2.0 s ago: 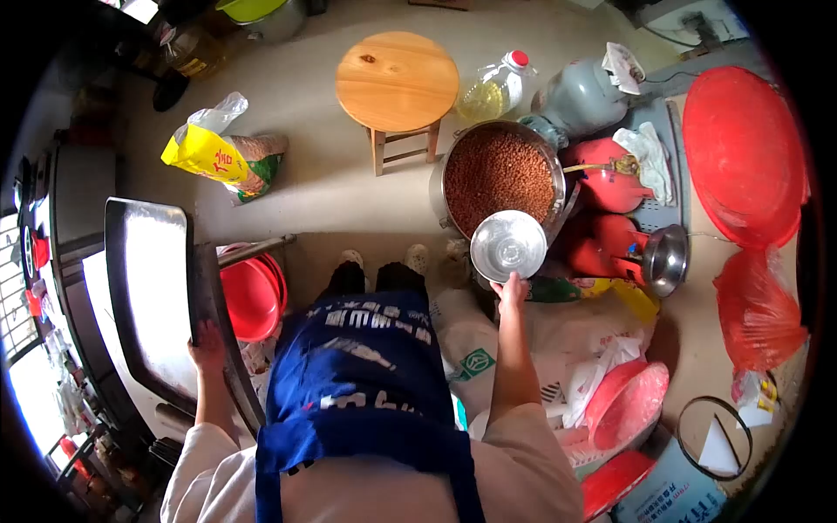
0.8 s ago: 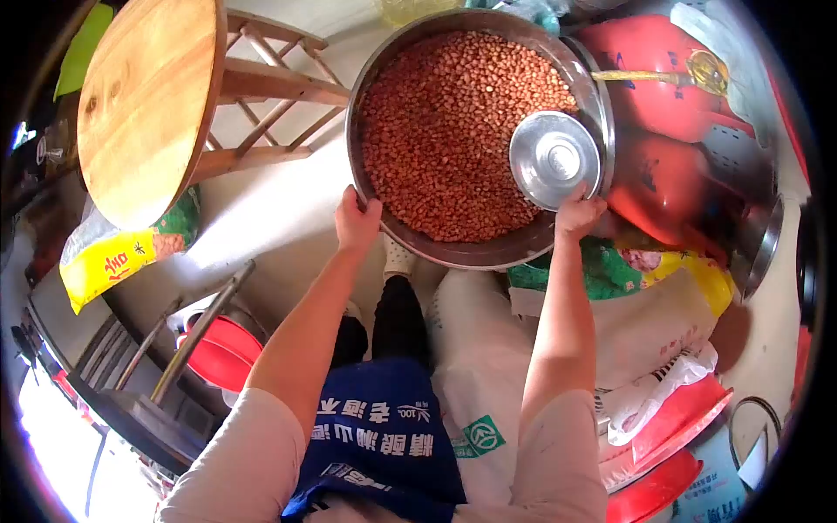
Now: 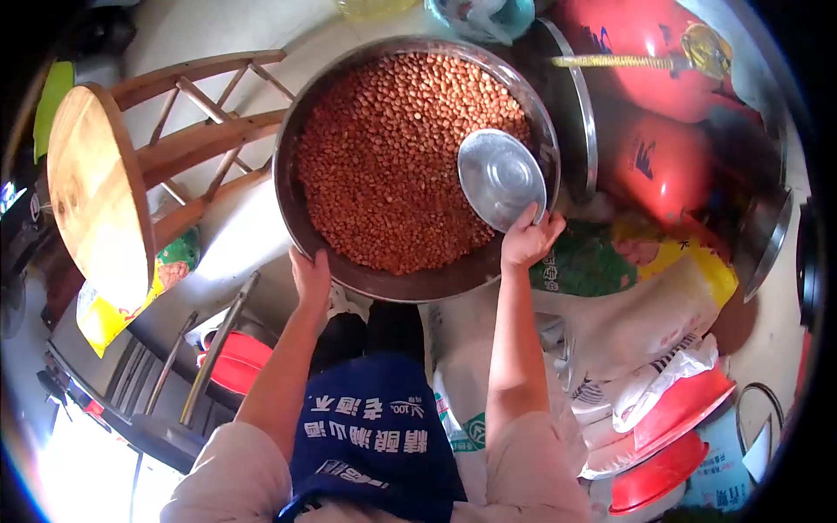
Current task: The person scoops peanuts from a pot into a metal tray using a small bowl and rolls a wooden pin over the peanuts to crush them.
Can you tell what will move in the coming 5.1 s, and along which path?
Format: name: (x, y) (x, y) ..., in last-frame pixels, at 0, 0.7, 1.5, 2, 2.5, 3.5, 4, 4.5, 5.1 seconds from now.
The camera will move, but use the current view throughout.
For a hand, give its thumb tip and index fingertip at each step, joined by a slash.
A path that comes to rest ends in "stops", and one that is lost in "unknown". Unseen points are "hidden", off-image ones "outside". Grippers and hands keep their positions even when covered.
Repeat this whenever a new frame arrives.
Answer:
small steel bowl: (501, 179) (422, 189) (444, 225) (429, 277) (187, 460) outside (311, 411) (440, 201) (406, 202)
rectangular metal tray: (163, 457) (163, 457) (163, 457) (163, 457) (163, 457) outside (184, 496) (169, 463) (169, 463)
left hand: (317, 246)/(305, 238) (287, 216)/(281, 215) (310, 392)/(322, 384) (267, 446)/(267, 435) (248, 512)/(235, 512) outside (232, 517)/(214, 521) (188, 463)/(171, 464) (187, 466)/(175, 467)
right hand: (533, 207)/(538, 204) (433, 197)/(430, 199) (470, 258)/(471, 239) (466, 326)/(467, 283) (221, 498)/(210, 468) outside (382, 463)/(405, 433) (451, 223)/(470, 205) (433, 225)/(435, 222)

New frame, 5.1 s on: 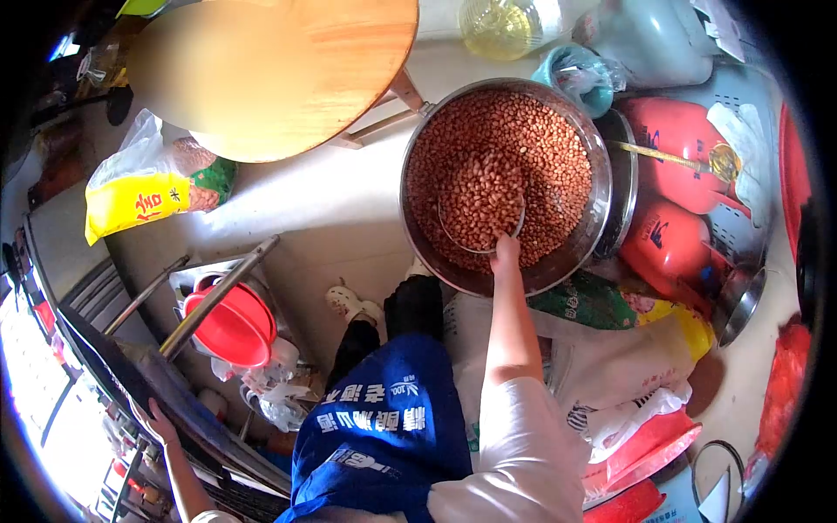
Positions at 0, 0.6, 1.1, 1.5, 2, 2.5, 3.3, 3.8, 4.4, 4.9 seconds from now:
small steel bowl: (481, 205) (507, 225) (527, 266) (291, 339) (115, 405) (101, 472) (542, 232) (478, 194) (500, 203) (532, 228)
rectangular metal tray: (118, 386) (118, 386) (118, 386) (118, 386) (148, 412) (145, 419) (125, 391) stops
left hand: (147, 399)/(130, 395) (148, 393)/(130, 388) (151, 393)/(127, 389) (153, 415)/(123, 406) (146, 416)/(130, 403) (148, 415)/(132, 400) (152, 394)/(132, 387) (149, 404)/(136, 401) (149, 397)/(132, 390) (151, 393)/(129, 386)
right hand: (499, 230)/(497, 230) (524, 247)/(523, 235) (548, 302)/(544, 275) (356, 414)/(348, 362) (110, 416)/(109, 402) (98, 477)/(87, 475) (554, 254)/(563, 250) (482, 215)/(479, 210) (507, 232)/(504, 220) (535, 268)/(534, 244)

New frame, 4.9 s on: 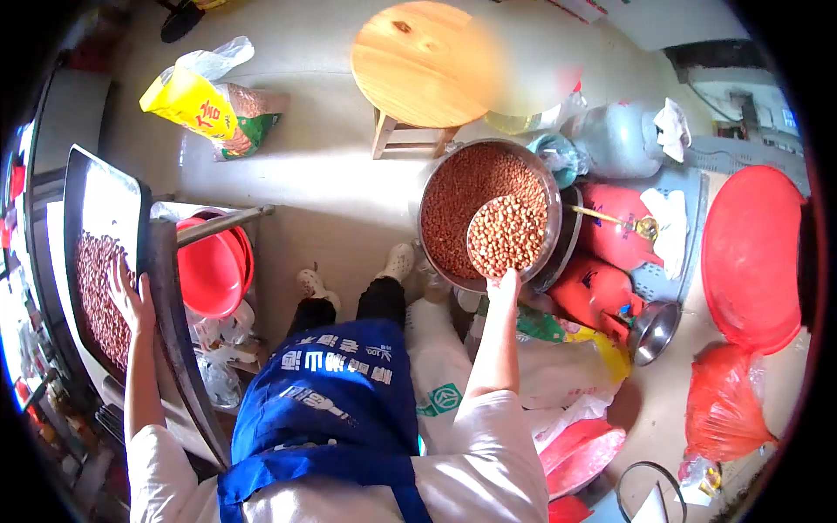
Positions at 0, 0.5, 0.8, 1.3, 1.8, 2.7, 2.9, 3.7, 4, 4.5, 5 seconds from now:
small steel bowl: (506, 237) (518, 238) (484, 221) (164, 204) (68, 316) (451, 254) (464, 249) hidden hidden hidden hidden
rectangular metal tray: (107, 261) (107, 261) (107, 261) (107, 261) (115, 299) (123, 269) (123, 269) (123, 269) (117, 270) (87, 264) (55, 269)
wooden rolling pin: (123, 408) (123, 408) (123, 408) (123, 408) (123, 408) (123, 408) (123, 408) (123, 408) (123, 408) (79, 288) (104, 237)
left hand: (140, 274)/(119, 256) (146, 270)/(119, 255) (141, 277)/(114, 260) (130, 283)/(112, 270) (114, 299)/(109, 272) (102, 330)/(100, 320) (133, 368)/(120, 363) (130, 401)/(131, 407) (112, 431)/(118, 425) (48, 279)/(63, 272) (88, 246)/(70, 261)
right hand: (503, 263)/(504, 249) (524, 270)/(528, 249) (501, 255)/(498, 231) (170, 220)/(175, 208) (67, 318)/(53, 296) (472, 267)/(459, 257) (515, 239)/(500, 231) (117, 174)/(139, 130) (111, 189)/(134, 176) (118, 214)/(134, 200) (157, 93)/(150, 74)

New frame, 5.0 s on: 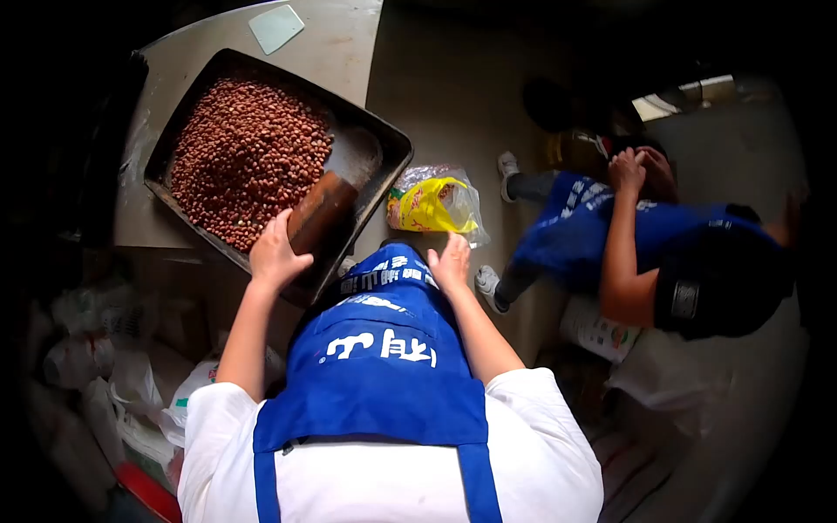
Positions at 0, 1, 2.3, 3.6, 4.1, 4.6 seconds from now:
wooden rolling pin: (311, 220) (333, 209) hidden hidden hidden hidden
yellow and green plastic bag of peanuts: (434, 207) (482, 192) (648, 261) (631, 6) (644, 2) outside
left hand: (306, 255)/(289, 209) (364, 233)/(339, 188) (635, 267)/(637, 261) (642, 9)/(647, 13) (647, 4)/(649, 6) outside
right hand: (429, 252)/(451, 231) (477, 206)/(481, 198) (574, 260)/(582, 246) (594, 12)/(592, 13) (606, 3)/(603, 7) (643, 2)/(646, 10)

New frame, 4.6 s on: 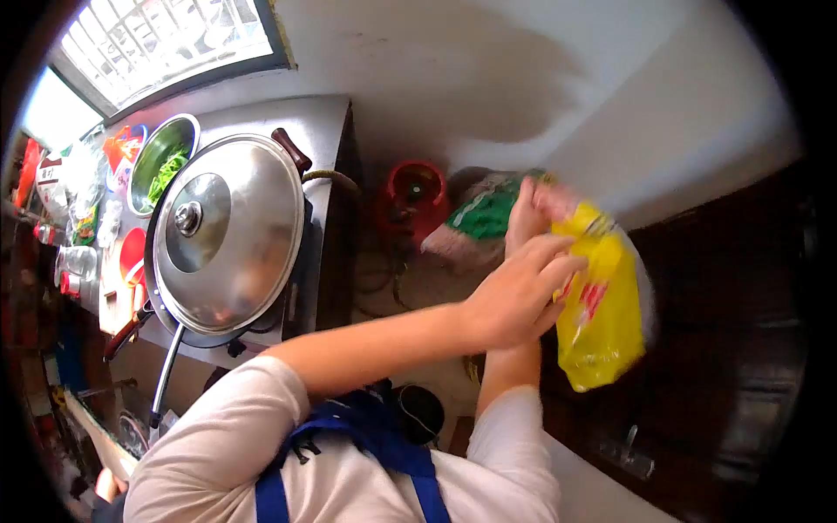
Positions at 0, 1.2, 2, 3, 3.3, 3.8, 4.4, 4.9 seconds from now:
yellow and green plastic bag of peanuts: (549, 248) (461, 324) hidden hidden hidden hidden hidden hidden
left hand: (549, 307)/(578, 274) outside outside unknown
right hand: (527, 179)/(534, 184) (288, 459)/(294, 450) (222, 495)/(227, 487) unknown

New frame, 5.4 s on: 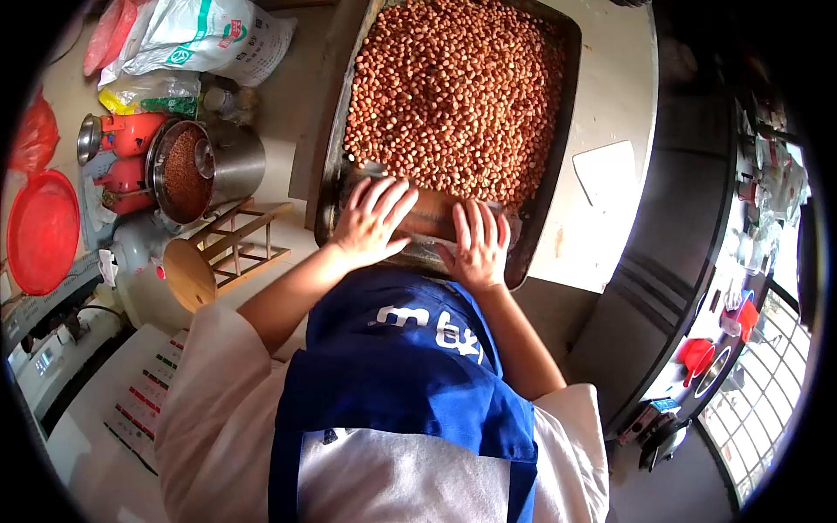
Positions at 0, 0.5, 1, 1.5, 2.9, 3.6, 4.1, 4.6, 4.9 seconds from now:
wooden rolling pin: (429, 213) (429, 200) (422, 217) (477, 167) (481, 153) (481, 174) (446, 176) (412, 206) (414, 136)
left hand: (408, 240)/(416, 188) (419, 204)/(419, 157) (425, 250)/(445, 211) (482, 119)/(464, 74) (489, 135)/(471, 76) (454, 183)/(475, 137) (410, 204)/(415, 151) (373, 235)/(365, 188) (396, 103)/(373, 58)
right hand: (440, 244)/(459, 202) (444, 197)/(460, 186) (480, 263)/(495, 222) (517, 119)/(544, 100) (508, 117)/(527, 124) (500, 273)/(508, 273) (484, 226)/(492, 232) (430, 243)/(439, 204) (445, 93)/(480, 61)

